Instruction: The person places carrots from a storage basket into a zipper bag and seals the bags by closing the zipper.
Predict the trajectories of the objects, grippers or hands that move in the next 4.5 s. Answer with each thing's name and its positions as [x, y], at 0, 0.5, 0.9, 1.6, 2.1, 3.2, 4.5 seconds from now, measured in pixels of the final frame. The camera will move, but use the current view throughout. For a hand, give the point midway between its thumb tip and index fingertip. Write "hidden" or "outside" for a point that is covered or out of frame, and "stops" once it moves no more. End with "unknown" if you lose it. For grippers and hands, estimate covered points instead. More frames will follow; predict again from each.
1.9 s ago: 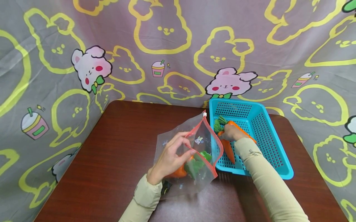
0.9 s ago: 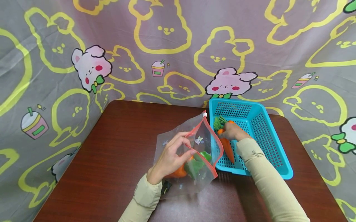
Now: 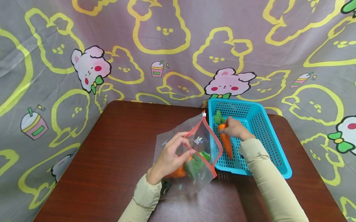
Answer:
toy carrot with broad leaves: [226, 139] [226, 138] [226, 135] [226, 132] [227, 131] [232, 127] [238, 117]
right hand: [223, 129] [223, 127] [224, 125] [227, 122] [229, 120] [237, 116] [247, 109]

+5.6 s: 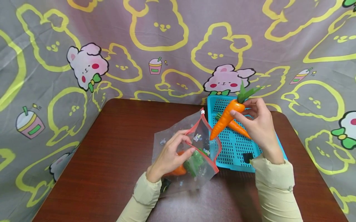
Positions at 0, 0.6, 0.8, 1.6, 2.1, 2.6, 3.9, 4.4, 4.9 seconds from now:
toy carrot with broad leaves: [228, 116] [222, 119] [220, 120] [209, 126] [207, 129] [204, 131] [202, 135] [199, 138] [201, 138]
right hand: [237, 108] [231, 112] [229, 114] [220, 123] [215, 126] [211, 128] [209, 133] [210, 138] [216, 136]

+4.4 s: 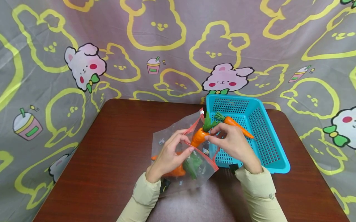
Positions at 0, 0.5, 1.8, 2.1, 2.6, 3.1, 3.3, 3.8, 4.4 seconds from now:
toy carrot with broad leaves: [199, 138] [200, 137] [200, 143] [200, 145] [192, 147] [189, 149] stops
right hand: [209, 137] [215, 135] [206, 142] [205, 145] [206, 135] [227, 118] [230, 114] [229, 111] [227, 116]

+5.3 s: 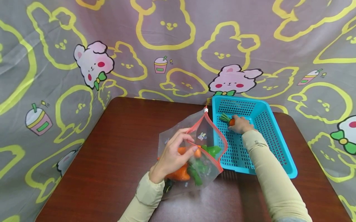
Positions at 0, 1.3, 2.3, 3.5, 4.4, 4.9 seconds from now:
toy carrot with thin green stalks: [236, 125] [234, 129] [235, 128] [243, 123] [244, 120] [245, 117]
right hand: [231, 122] [228, 127] [228, 125] [236, 112] [241, 107] [245, 104]

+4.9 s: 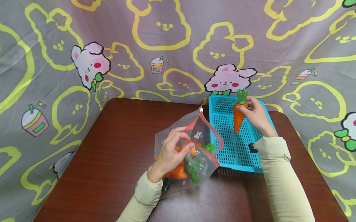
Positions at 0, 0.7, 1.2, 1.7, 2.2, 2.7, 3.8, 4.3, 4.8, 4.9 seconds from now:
toy carrot with thin green stalks: [239, 114] [243, 110] [247, 109] [249, 107] [248, 106] [242, 107] [217, 120] [207, 124] [202, 128] [201, 129]
right hand: [240, 103] [251, 97] [258, 93] [264, 90] [263, 89] [256, 91] [227, 108] [217, 114] [210, 124] [208, 125]

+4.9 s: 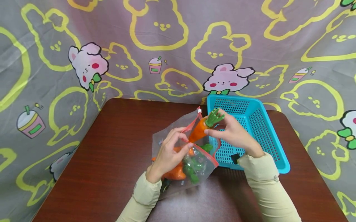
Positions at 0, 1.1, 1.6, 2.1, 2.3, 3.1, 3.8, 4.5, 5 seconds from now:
toy carrot with broad leaves: [187, 151] [187, 152] [187, 152] [185, 153] [183, 157] [183, 157] [182, 155] [179, 159] [176, 159]
toy carrot with thin green stalks: [200, 129] [195, 132] [195, 133] [178, 146] [174, 146] [174, 146] [172, 145] [173, 143] [176, 145]
left hand: [190, 145] [190, 144] [190, 145] [189, 145] [189, 144] [189, 143] [188, 143] [185, 133] [176, 127]
right hand: [206, 125] [200, 132] [199, 134] [200, 134] [201, 133] [209, 147] [204, 157] [208, 141] [209, 139]

